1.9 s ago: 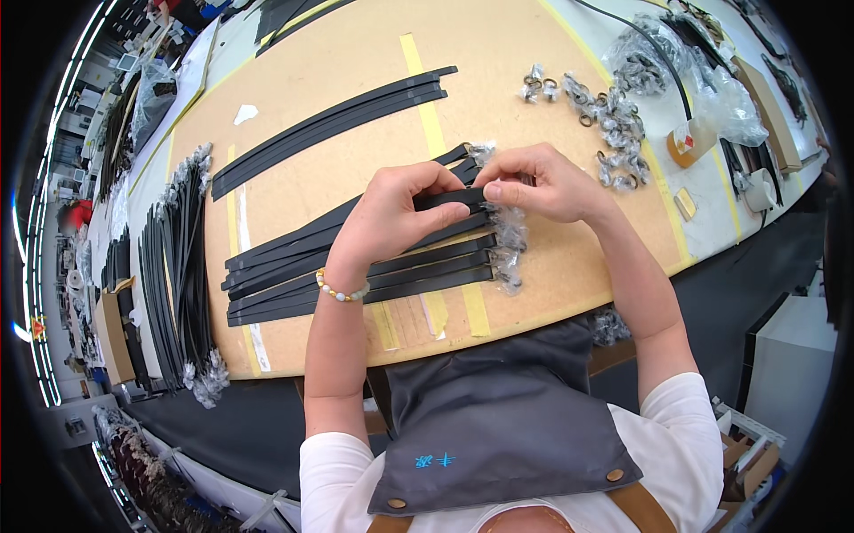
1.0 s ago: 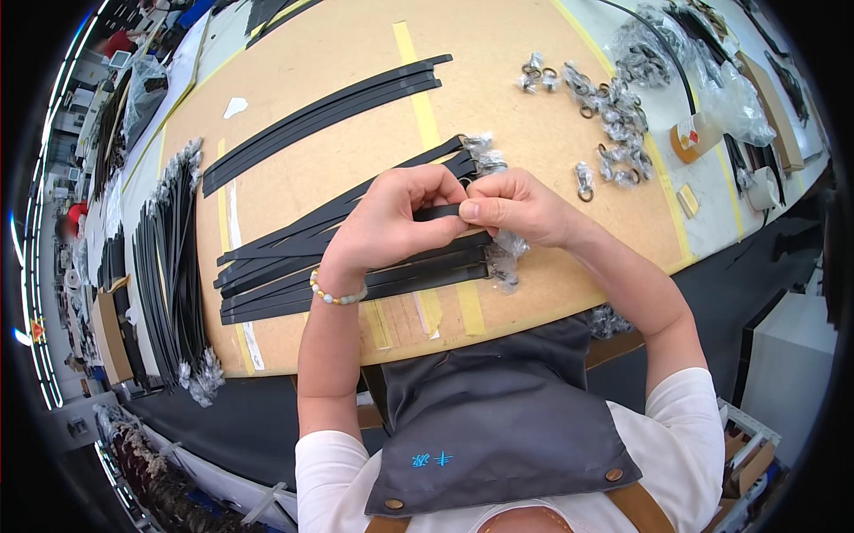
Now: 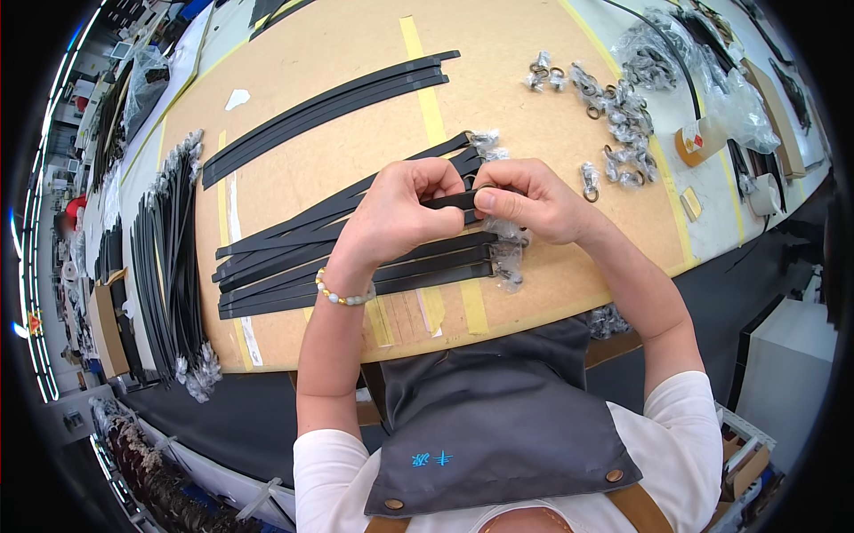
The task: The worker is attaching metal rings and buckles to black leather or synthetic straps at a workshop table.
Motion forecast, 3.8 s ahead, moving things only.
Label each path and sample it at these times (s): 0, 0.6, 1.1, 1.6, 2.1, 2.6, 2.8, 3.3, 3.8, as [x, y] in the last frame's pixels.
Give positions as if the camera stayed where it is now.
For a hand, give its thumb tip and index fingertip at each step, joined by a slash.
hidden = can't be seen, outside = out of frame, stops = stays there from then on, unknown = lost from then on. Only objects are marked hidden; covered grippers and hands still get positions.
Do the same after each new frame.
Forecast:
black leather strap: [334, 235] [336, 234] [329, 208] stops
black leather strap: [323, 121] [323, 121] [323, 121] [323, 121] [323, 121] [288, 140] [293, 154] [309, 159] [323, 162]
black leather strap: [322, 115] [322, 115] [322, 115] [322, 115] [322, 115] [285, 134] [288, 149] [302, 155] [311, 155]
black leather strap: [320, 109] [320, 109] [320, 109] [320, 109] [320, 109] [283, 128] [286, 142] [301, 148] [310, 146]
black leather strap: [319, 104] [319, 104] [319, 104] [319, 104] [319, 104] [282, 123] [287, 137] [300, 143] [309, 137]
black leather strap: [324, 96] [324, 96] [324, 96] [324, 96] [324, 96] [289, 114] [297, 127] [307, 133] [314, 127]
plastic-wrapped metal ring clasp: [482, 204] [489, 203] [480, 141] [479, 147] [479, 147] [479, 147] [479, 147] [479, 147] hidden
plastic-wrapped metal ring clasp: hidden hidden hidden [514, 145] [519, 117] [502, 118] [502, 114] [501, 117] [494, 122]
left hand: [457, 215]/[455, 211] [452, 207]/[454, 206] [434, 166]/[429, 155] [437, 170]/[436, 164] [432, 154]/[429, 152] [346, 104]/[342, 83] [352, 126]/[348, 102] [403, 120]/[398, 104] [425, 128]/[419, 117]
right hand: [478, 202]/[483, 214] [479, 187]/[479, 202] [509, 124]/[499, 114] [528, 145]/[523, 133] [528, 116]/[523, 108] [513, 113]/[505, 105] [516, 112]/[509, 104] [513, 116]/[508, 106] [508, 120]/[498, 110]

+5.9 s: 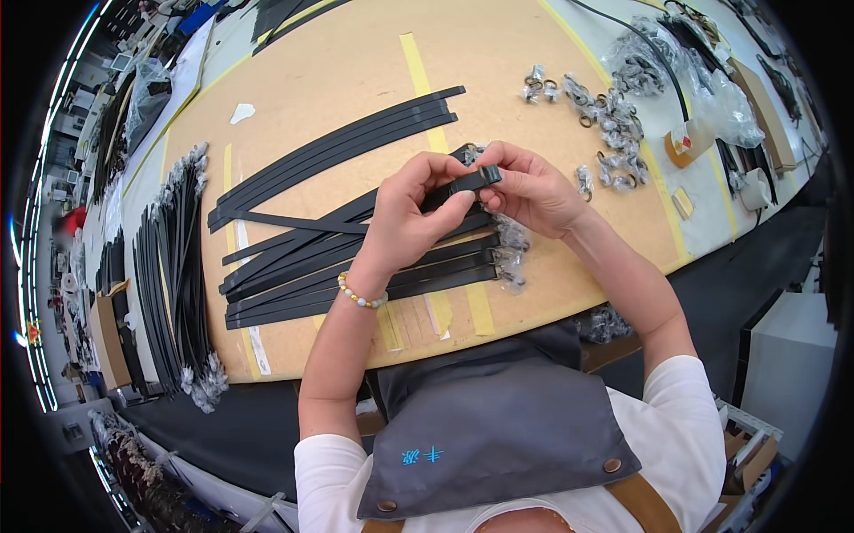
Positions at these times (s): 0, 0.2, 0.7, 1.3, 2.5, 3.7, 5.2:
black leather strap: [350, 228] [348, 227] [353, 229] [346, 222] [332, 224] [629, 20] [629, 20]
black leather strap: [331, 161] [331, 161] [331, 161] [331, 161] [331, 161] [304, 179] [297, 245]
plastic-wrapped metal ring clasp: [486, 176] [489, 182] [485, 186] [481, 185] [467, 190] [509, 162] [469, 132]
left hand: [465, 192]/[461, 175] [462, 194]/[463, 197] [460, 195]/[464, 199] [460, 198]/[454, 180] [439, 206]/[436, 180] [408, 129]/[406, 114] [422, 170]/[425, 151]
right hand: [499, 170]/[481, 164] [500, 172]/[483, 167] [492, 182]/[477, 173] [497, 174]/[483, 168] [481, 179]/[485, 189] [739, 113]/[734, 117] [470, 136]/[466, 120]

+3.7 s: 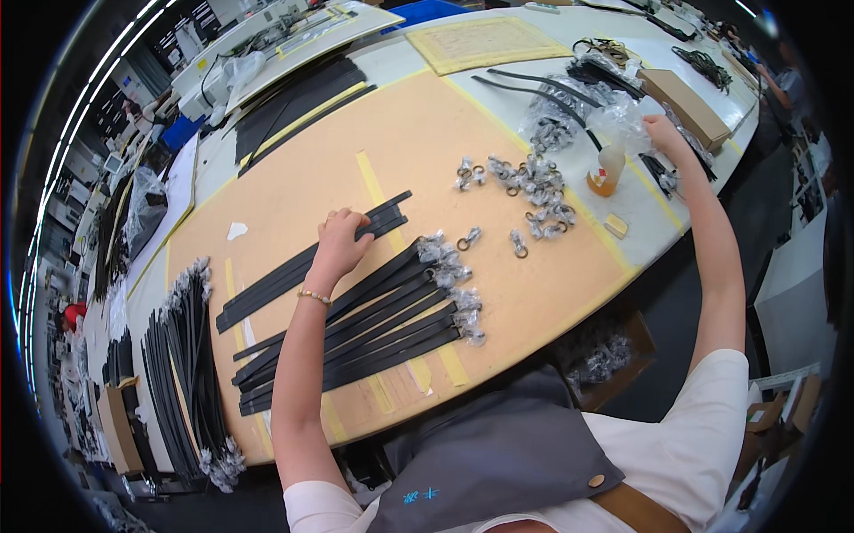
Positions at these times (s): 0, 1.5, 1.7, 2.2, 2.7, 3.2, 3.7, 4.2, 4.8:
black leather strap: [304, 276] [310, 318] [312, 320] [313, 319] [322, 319] [318, 315] [324, 322] stops
plastic-wrapped metal ring clasp: [467, 240] [424, 222] [431, 235] [416, 259] [414, 272] [423, 281] [425, 286] hidden hidden
left hand: [382, 229]/[378, 216] [390, 257]/[390, 242] [393, 268]/[393, 253] [392, 279]/[388, 263] [400, 283]/[393, 270] [403, 293]/[399, 280] stops
right hand: [660, 121]/[658, 126] [420, 225]/[417, 213] [424, 228]/[418, 224] [414, 249]/[395, 246] [414, 260]/[405, 259] [411, 277]/[405, 276] [414, 284]/[418, 287] [407, 282]/[418, 288] [407, 286]/[417, 290]

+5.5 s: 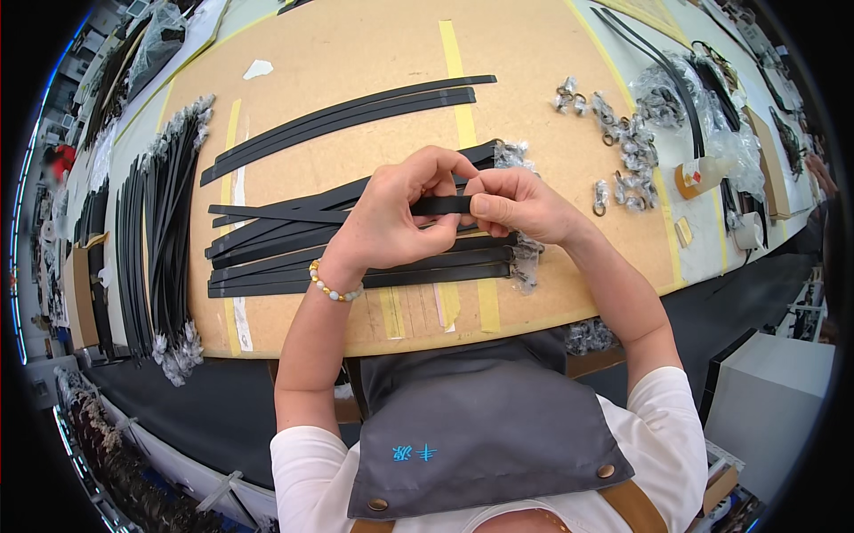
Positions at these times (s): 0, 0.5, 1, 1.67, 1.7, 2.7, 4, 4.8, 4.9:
black leather strap: [334, 128] [334, 128] [334, 128] [330, 159] [330, 161] [339, 199] [351, 210] stops
plastic-wrapped metal ring clasp: [600, 199] [600, 199] [599, 208] [538, 134] [537, 133] [533, 159] [501, 199] [506, 204] [507, 204]
left hand: [451, 215]/[467, 180] [452, 196]/[463, 176] [467, 173]/[466, 164] [447, 133]/[432, 125] [447, 132]/[431, 126] [475, 168]/[477, 152] [486, 210]/[484, 188] stops
right hand: [471, 202]/[472, 212] [461, 197]/[467, 199] [588, 193]/[601, 182] [543, 123]/[536, 128] [541, 123]/[533, 126] [529, 148]/[517, 142] [494, 198]/[496, 201] [495, 200]/[502, 206] [495, 201]/[502, 206]

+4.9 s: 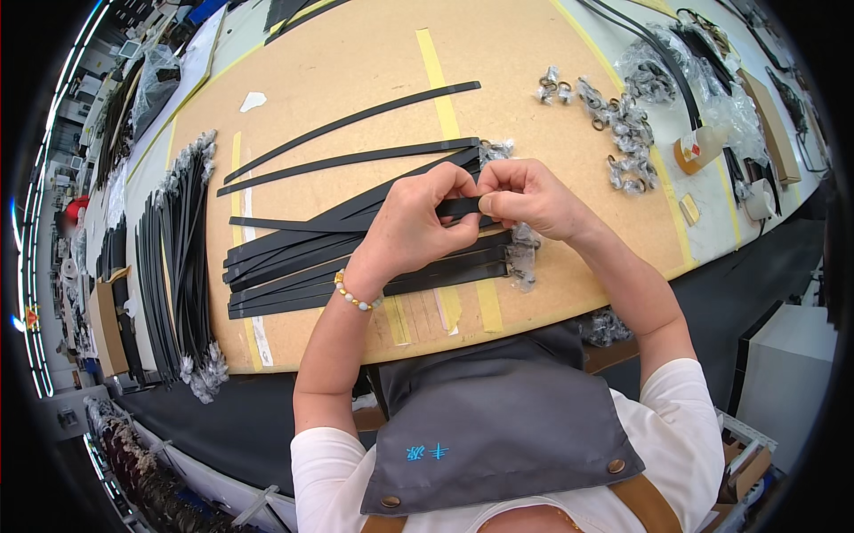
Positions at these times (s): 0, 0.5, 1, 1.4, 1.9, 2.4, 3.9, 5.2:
black leather strap: [346, 159] [346, 159] [346, 159] [346, 159] [346, 159] [346, 159] [330, 224] [344, 229]
plastic-wrapped metal ring clasp: [483, 205] [481, 205] hidden hidden hidden [506, 191] hidden hidden
plastic-wrapped metal ring clasp: [546, 92] [546, 92] [546, 92] [546, 92] [546, 92] [546, 100] [468, 178] [475, 198]
left hand: [470, 218]/[467, 196] [471, 218]/[469, 197] [469, 220]/[469, 202] [471, 221]/[461, 206] [460, 224]/[448, 204] [468, 206]/[457, 193] [453, 192]/[449, 172] [464, 213]/[455, 193]
right hand: [480, 202]/[488, 207] [479, 203]/[489, 207] [473, 211]/[482, 223] [472, 207]/[492, 226] [479, 201]/[485, 216] [521, 110]/[525, 105] [484, 172]/[469, 165] [475, 195]/[483, 202]

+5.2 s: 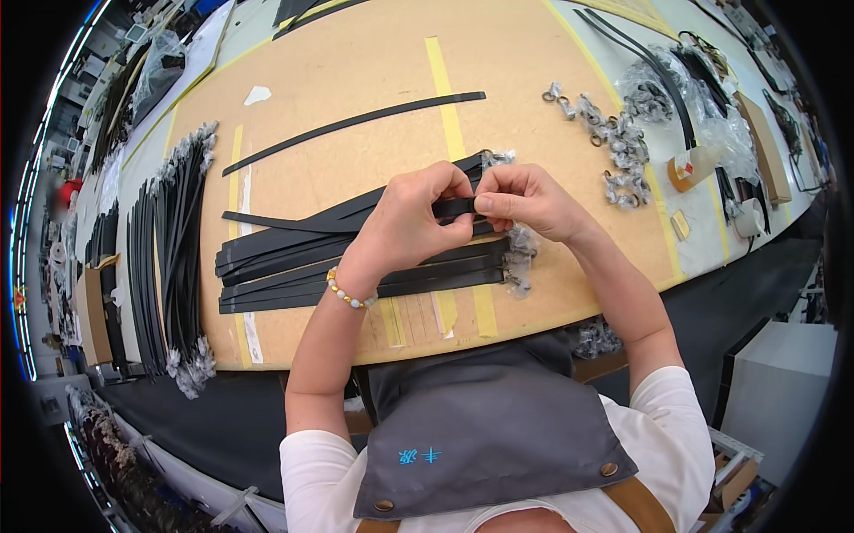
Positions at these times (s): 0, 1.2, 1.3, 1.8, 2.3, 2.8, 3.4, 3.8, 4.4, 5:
black leather strap: [347, 121] [347, 121] [347, 121] [347, 121] [347, 121] [347, 121] [352, 144] [346, 204] [348, 209] [355, 221]
plastic-wrapped metal ring clasp: [479, 204] hidden hidden [475, 213] [497, 195] [513, 182] hidden hidden hidden hidden
plastic-wrapped metal ring clasp: [567, 108] [567, 108] [567, 108] [567, 108] [567, 108] [547, 123] [513, 118] [494, 144] [480, 191] [486, 209]
left hand: [467, 218]/[459, 198] [471, 220]/[473, 194] [467, 221]/[473, 193] [438, 218]/[463, 179] [462, 212]/[471, 189] [475, 181]/[471, 168] [460, 120]/[449, 113] [459, 158]/[456, 144] [466, 203]/[467, 181] [478, 221]/[475, 199]
right hand: [479, 200]/[485, 209] [468, 208]/[472, 212] [468, 207]/[471, 212] [477, 213]/[473, 218] [484, 185]/[483, 185] [553, 130]/[553, 126] [521, 122]/[517, 118] [510, 148]/[511, 139] [505, 180]/[491, 173] [482, 209]/[484, 210]

